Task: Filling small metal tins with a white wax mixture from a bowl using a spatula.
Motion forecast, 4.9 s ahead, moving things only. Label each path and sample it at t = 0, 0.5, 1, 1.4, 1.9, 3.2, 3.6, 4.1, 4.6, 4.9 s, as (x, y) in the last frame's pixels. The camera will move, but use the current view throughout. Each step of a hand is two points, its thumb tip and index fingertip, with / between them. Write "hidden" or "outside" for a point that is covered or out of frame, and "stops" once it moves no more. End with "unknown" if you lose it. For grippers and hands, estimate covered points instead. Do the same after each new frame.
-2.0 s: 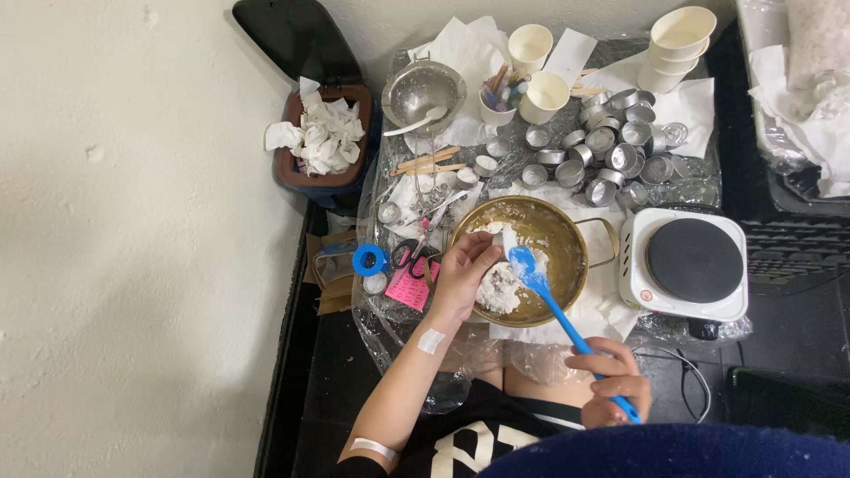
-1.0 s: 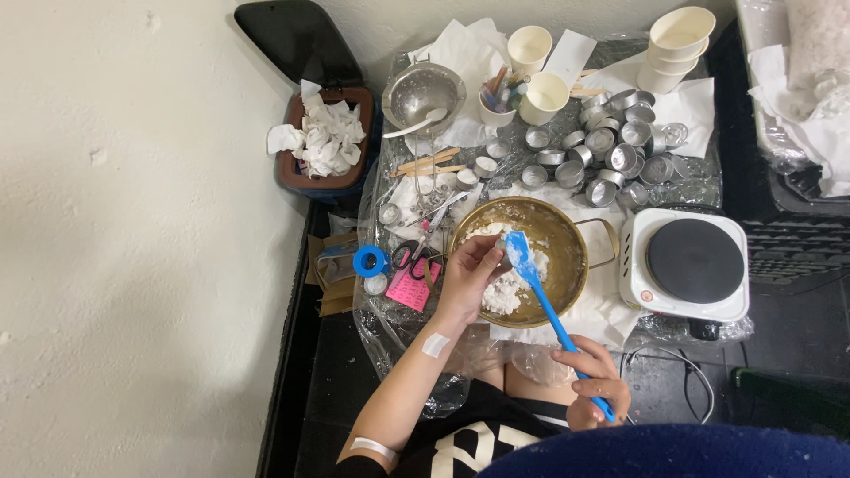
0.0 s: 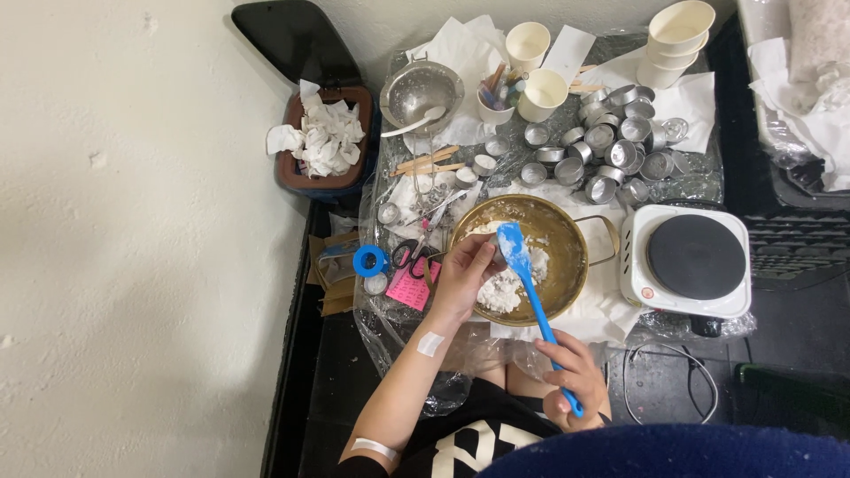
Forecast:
blue spatula: (542, 320) (548, 336) (560, 321) (579, 325) (559, 270) stops
small metal tin with white wax: (497, 243) (502, 241) (515, 249) (488, 235) (486, 237) (513, 262) (513, 257) (503, 253) (505, 257) (496, 263)
left hand: (488, 247)/(496, 239) (492, 248)/(492, 232) (512, 259)/(511, 240) (470, 237)/(477, 223) (463, 239)/(476, 219) (512, 278)/(515, 248) (509, 271)/(511, 241) (494, 267)/(495, 236) (507, 279)/(501, 241) (501, 282)/(490, 250)
right hand: (555, 393)/(549, 372) (568, 409)/(560, 389) (598, 407)/(572, 378) (620, 396)/(595, 369) (577, 286)/(592, 283) (539, 287)/(551, 241) (576, 283)/(569, 265) (524, 287)/(536, 269) (528, 283)/(535, 277) (538, 282)/(528, 274)

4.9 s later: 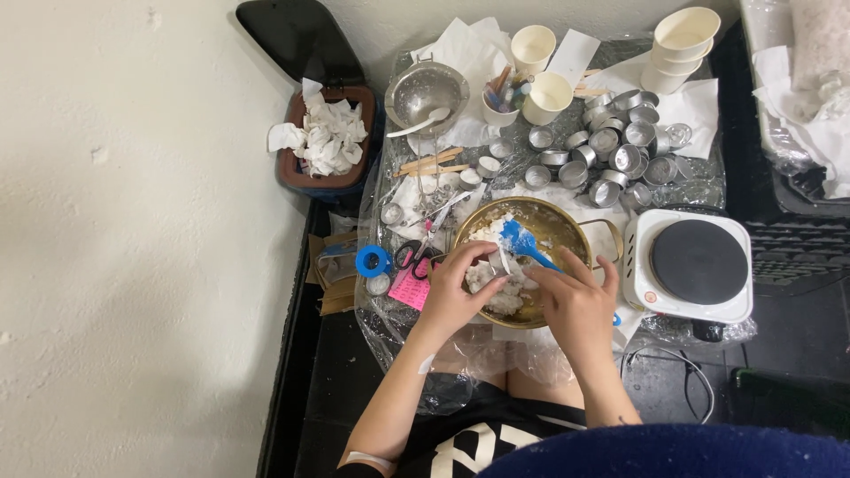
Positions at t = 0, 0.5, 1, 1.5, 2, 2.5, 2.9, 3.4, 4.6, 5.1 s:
small metal tin with white wax: (499, 262) (486, 258) (484, 258) (468, 234) (415, 138) (407, 126) (474, 226) (483, 274) (499, 271) (502, 271)
long white plastic spoon: (420, 126) (420, 126) (420, 126) (420, 126) (402, 124) (415, 108) (477, 184) (563, 245) (601, 308) (604, 298)
left hand: (504, 281)/(494, 249) (492, 278)/(476, 246) (491, 279)/(476, 245) (476, 255)/(462, 218) (427, 152)/(403, 129) (420, 140)/(397, 114) (484, 250)/(469, 206) (496, 294)/(473, 250) (509, 295)/(505, 248) (509, 290)/(506, 249)
right hand: (541, 281)/(531, 273) (545, 276)/(548, 260) (541, 270)/(534, 260) (533, 278)/(522, 272) (519, 269)/(519, 267) (528, 266)/(534, 260) (526, 253)/(532, 220) (561, 250)/(560, 239) (631, 321)/(602, 311) (638, 300)/(606, 298)

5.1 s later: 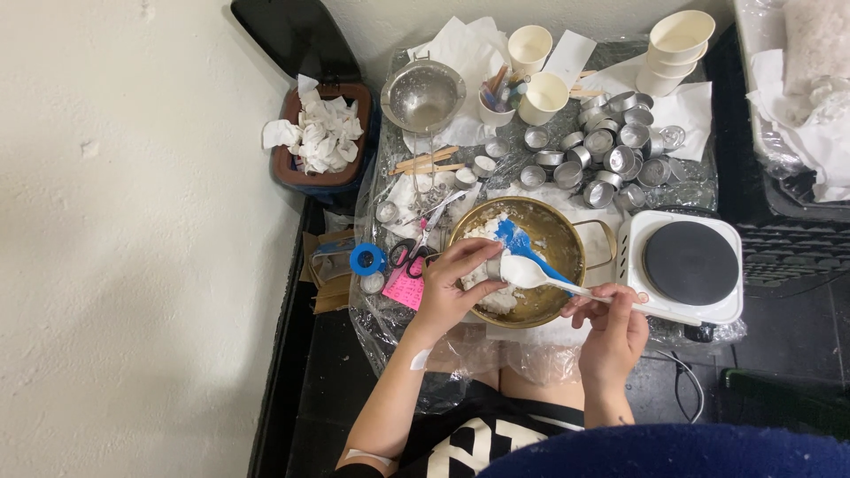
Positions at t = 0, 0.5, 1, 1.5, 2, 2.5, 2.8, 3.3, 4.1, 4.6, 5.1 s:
small metal tin with white wax: (497, 267) (486, 254) (483, 258) (481, 262) (495, 262) (496, 257) (499, 259) (500, 264) (502, 269) stops
long white plastic spoon: (596, 295) (567, 320) (596, 301) (511, 277) stops
left hand: (504, 286)/(501, 245) (491, 276)/(480, 236) (489, 281)/(480, 239) (490, 283)/(475, 248) (500, 283)/(491, 244) (502, 273)/(486, 241) (504, 280)/(496, 240) (504, 282)/(494, 244) (507, 287)/(499, 247) (505, 293)/(504, 244) (500, 289)/(500, 250)
right hand: (629, 297)/(598, 296) (578, 332)/(567, 325) (609, 306)/(597, 295) (533, 297)/(506, 267) (534, 286)/(548, 240) (541, 292)/(549, 259) (533, 272)/(542, 267) (510, 289)/(512, 248) (519, 294)/(507, 261) (531, 296)/(517, 262) (529, 298)/(517, 260)

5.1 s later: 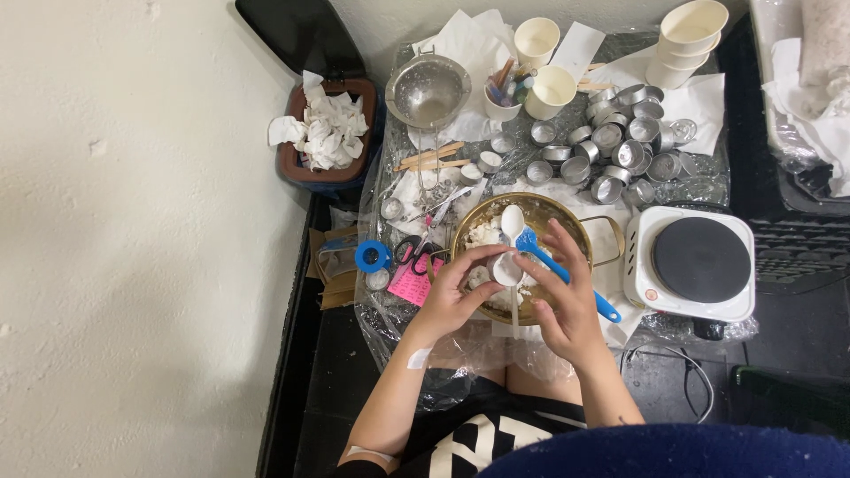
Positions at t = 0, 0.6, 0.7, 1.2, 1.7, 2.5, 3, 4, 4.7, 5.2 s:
small metal tin with white wax: (506, 268) (501, 272) (501, 273) (503, 275) (505, 274) (504, 266) (503, 271) (510, 262) (513, 259) (511, 249)
left hand: (503, 287)/(503, 248) (491, 282)/(502, 243) (490, 280)/(504, 243) (492, 276)/(511, 247) (488, 271)/(515, 251) (491, 270)/(508, 249) (483, 275)/(509, 252) (502, 270)/(510, 242) (514, 273)/(510, 251) (507, 271)/(525, 260)
right hand: (532, 296)/(520, 258) (524, 297)/(515, 255) (514, 299)/(504, 258) (517, 300)/(505, 263) (519, 307)/(507, 271) (505, 315)/(501, 273) (527, 313)/(519, 270) (537, 298)/(558, 248) (564, 287)/(557, 244) (580, 283)/(550, 249)

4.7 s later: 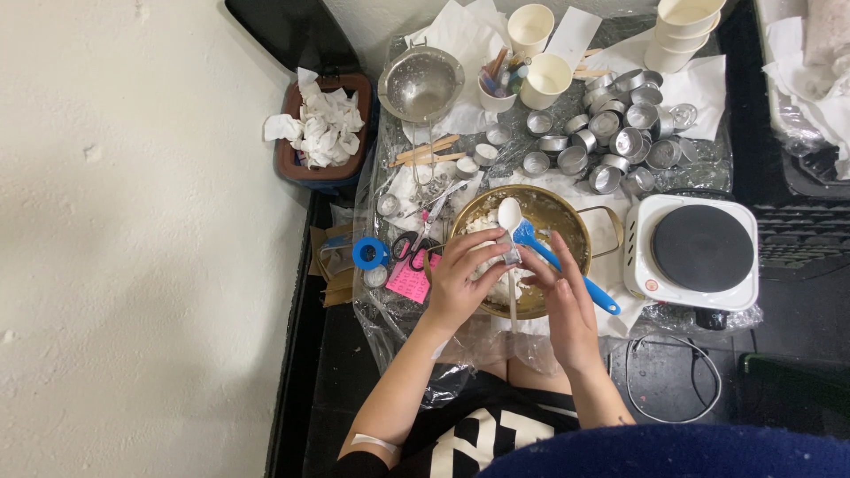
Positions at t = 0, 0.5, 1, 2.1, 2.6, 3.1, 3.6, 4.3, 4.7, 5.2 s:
small metal tin with white wax: (509, 252) (506, 242) (503, 244) (485, 248) (475, 238) (466, 244) (480, 247) (487, 244) stops
long white plastic spoon: (511, 267) (511, 267) (511, 267) (511, 267) (511, 267) (562, 258) (589, 305) (553, 315) stops
left hand: (510, 267)/(505, 245) (503, 265)/(521, 254) (505, 266)/(515, 260) (495, 264)/(464, 235) (484, 258)/(460, 228) (445, 241)/(474, 225) (455, 236)/(491, 232) (471, 242)/(486, 228) stops
right hand: (561, 280)/(553, 236) (577, 276)/(547, 242) (584, 272)/(540, 247) (535, 266)/(536, 263) (540, 273)/(518, 247) (560, 259)/(559, 253) (604, 317)/(598, 303) (551, 317)/(541, 320) stops

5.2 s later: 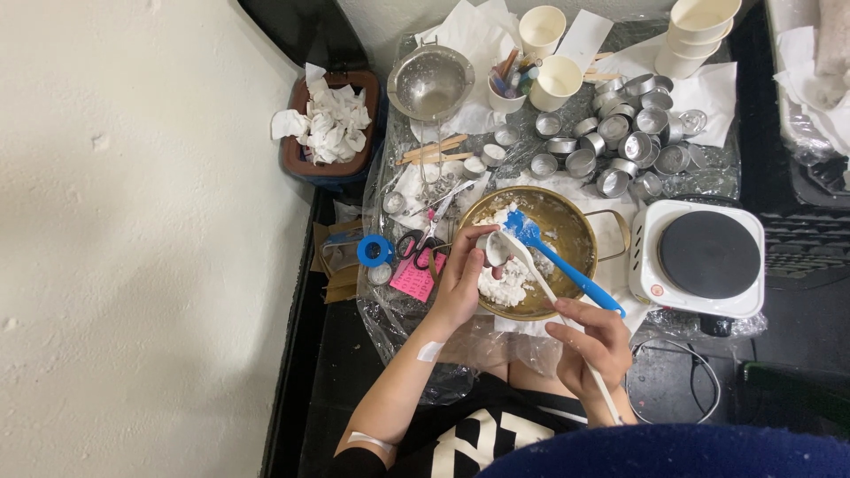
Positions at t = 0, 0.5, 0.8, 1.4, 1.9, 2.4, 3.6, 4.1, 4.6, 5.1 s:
long white plastic spoon: (564, 320) (565, 326) (576, 323) (572, 325) (563, 334) (567, 333) (561, 335) (590, 331) (601, 324) (577, 328)
left hand: (479, 248)/(497, 230) (478, 248)/(500, 233) (482, 251)/(502, 231) (480, 254)/(503, 236) (481, 251)/(506, 238) (487, 255)/(508, 237) (484, 248)/(507, 246) (485, 254)/(504, 237) (518, 282)/(499, 241) (523, 280)/(496, 242)
right hand: (562, 321)/(553, 322) (555, 330)/(548, 336) (581, 325)/(569, 325) (576, 332)/(564, 335) (556, 339)/(548, 340) (565, 347)/(553, 338) (562, 350)/(547, 348) (615, 359)/(586, 338) (629, 353)/(601, 328) (585, 352)/(567, 335)

